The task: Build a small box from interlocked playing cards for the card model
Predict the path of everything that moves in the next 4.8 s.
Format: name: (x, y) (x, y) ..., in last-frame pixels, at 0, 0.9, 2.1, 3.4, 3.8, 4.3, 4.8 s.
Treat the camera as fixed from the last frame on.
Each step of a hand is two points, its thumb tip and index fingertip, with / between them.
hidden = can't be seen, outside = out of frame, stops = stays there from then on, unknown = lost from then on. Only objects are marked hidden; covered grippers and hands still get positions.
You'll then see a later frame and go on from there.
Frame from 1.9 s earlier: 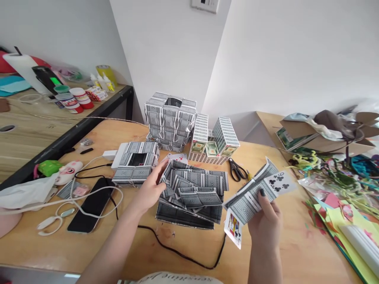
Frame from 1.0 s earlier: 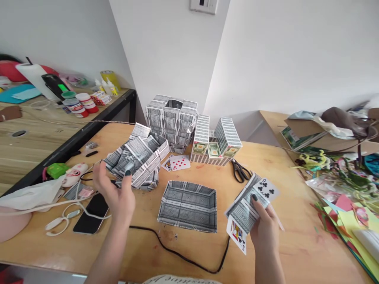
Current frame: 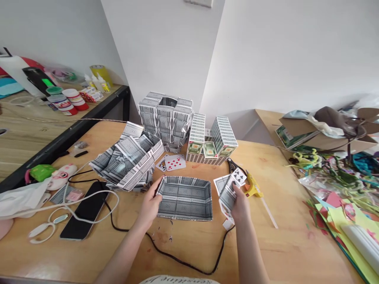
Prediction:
folded playing-card strip: (229, 197) (231, 205) (225, 168) (205, 169) (206, 173) (207, 168) (217, 164)
folded playing-card strip: (223, 185) (218, 195) stops
left hand: (161, 197)/(164, 177) (163, 188)/(165, 174) (186, 198)/(178, 197) (186, 199)/(177, 193) (186, 200)/(178, 195) (189, 197)/(181, 194) (190, 196)/(180, 192)
right hand: (232, 185)/(230, 183) (232, 192)/(229, 191) (231, 172)/(233, 163) (207, 171)/(209, 165) (206, 194)/(207, 180) (202, 189)/(209, 169) (207, 183)/(213, 170)

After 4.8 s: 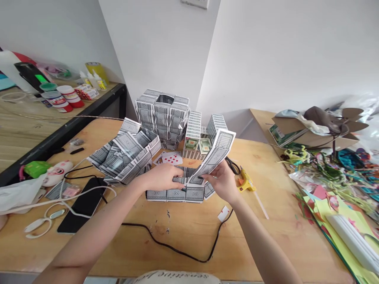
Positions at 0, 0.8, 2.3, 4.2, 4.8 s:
folded playing-card strip: (212, 158) (201, 163) (207, 208) (203, 209) (198, 216)
left hand: (186, 188)/(176, 185) (183, 192)/(176, 188) (180, 207)/(183, 209) (181, 208)/(178, 209) (180, 208)/(178, 209)
right hand: (202, 176)/(208, 164) (202, 181)/(201, 175) (200, 207)/(195, 212) (197, 208)/(193, 212) (198, 214)/(192, 215)

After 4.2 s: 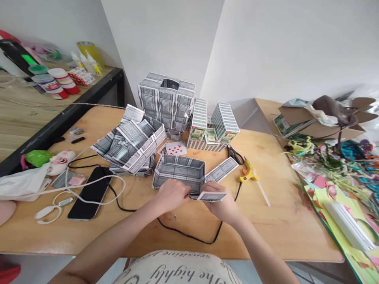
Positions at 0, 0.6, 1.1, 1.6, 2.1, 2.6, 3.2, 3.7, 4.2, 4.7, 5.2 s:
shallow open playing-card box: (179, 174) (179, 174) (179, 174) (179, 173) (178, 172) (179, 176) (198, 184) (189, 184) (192, 178) stops
folded playing-card strip: (210, 196) (204, 204) (201, 170) (196, 171) (198, 172) (197, 173) (191, 162) (195, 157) (201, 156) (202, 156) (205, 156)
left hand: (188, 196)/(184, 196) (186, 196)/(184, 197) (191, 196)/(184, 196) (193, 194)/(197, 193) (193, 193)/(196, 195) (175, 161)/(178, 159) (178, 175)/(181, 175) (180, 172)/(172, 156) (189, 174)/(182, 149) (191, 168)/(189, 145) (191, 168)/(188, 145)
right hand: (204, 196)/(200, 200) (205, 201)/(199, 203) (203, 183)/(204, 181) (200, 183)/(206, 179) (203, 178)/(208, 171) (193, 188)/(209, 169) (205, 172)/(208, 156) (205, 170)/(207, 155) (209, 162)/(206, 151) (201, 155)/(201, 151) unknown

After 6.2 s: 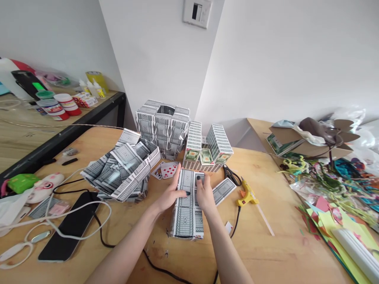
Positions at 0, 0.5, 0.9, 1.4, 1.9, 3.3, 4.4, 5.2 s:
left hand: (186, 193)/(177, 165) (186, 192)/(176, 167) (186, 192)/(180, 165) (186, 192)/(179, 166) (186, 192)/(183, 166) (188, 189)/(186, 168) (189, 183)/(186, 167) (190, 183)/(188, 167)
right hand: (200, 179)/(200, 173) (201, 177)/(201, 176) (201, 176)/(201, 175) (198, 177)/(199, 170) (203, 190)/(201, 172) (206, 191)/(207, 177) (208, 192)/(204, 176) (203, 194)/(202, 174)

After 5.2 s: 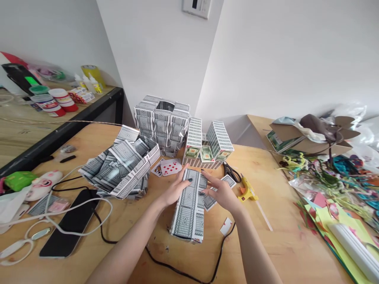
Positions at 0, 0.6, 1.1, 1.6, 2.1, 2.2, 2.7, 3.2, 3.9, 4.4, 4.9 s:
shallow open playing-card box: (189, 206) (184, 206) (172, 206) (177, 212) (177, 211) (177, 211) (177, 211) (178, 212) (178, 212) (178, 212) (182, 217)
folded playing-card strip: (203, 181) (198, 179) (180, 179) (181, 184) (180, 184) (180, 184) (180, 184) (180, 184) (180, 185) (179, 185) (183, 184)
left hand: (189, 180)/(188, 165) (185, 179)/(183, 165) (162, 179)/(163, 169) (169, 181)/(171, 173) (167, 179)/(170, 175) (167, 179)/(170, 175) (167, 179)/(171, 175) (168, 179)/(172, 176) (167, 178)/(171, 177) (163, 178)/(167, 177) (174, 187)/(179, 176)
right hand: (203, 192)/(202, 171) (201, 185)/(200, 171) (201, 180)/(200, 169) (196, 184)/(193, 174) (194, 185)/(193, 174) (193, 186)/(193, 175) (196, 184)/(192, 183) (197, 179)/(192, 182) (196, 180)/(192, 183) (198, 184)/(195, 178) (198, 182)/(194, 179)

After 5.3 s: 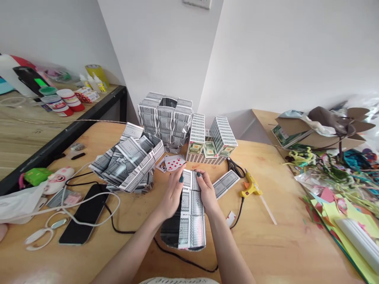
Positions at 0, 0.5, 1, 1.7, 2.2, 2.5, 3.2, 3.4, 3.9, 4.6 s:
folded playing-card strip: (186, 179) (186, 180) (186, 180) (184, 179) (184, 181) (185, 181) (185, 184) (186, 184) (189, 182) (193, 184)
left hand: (182, 181)/(184, 166) (183, 182)/(185, 167) (186, 184)/(186, 168) (180, 182)/(183, 167) (180, 187)/(183, 170) (181, 189)/(184, 172) (182, 192)/(185, 173) (183, 191)/(186, 172) (187, 190)/(188, 169) (190, 192)/(191, 171)
right hand: (199, 176)/(196, 173) (195, 177)/(195, 172) (196, 176)/(195, 173) (193, 190)/(192, 171) (194, 191)/(193, 172) (195, 193)/(193, 174) (194, 196)/(192, 176) (194, 195)/(192, 175) (203, 182)/(202, 169) (200, 186)/(197, 174)

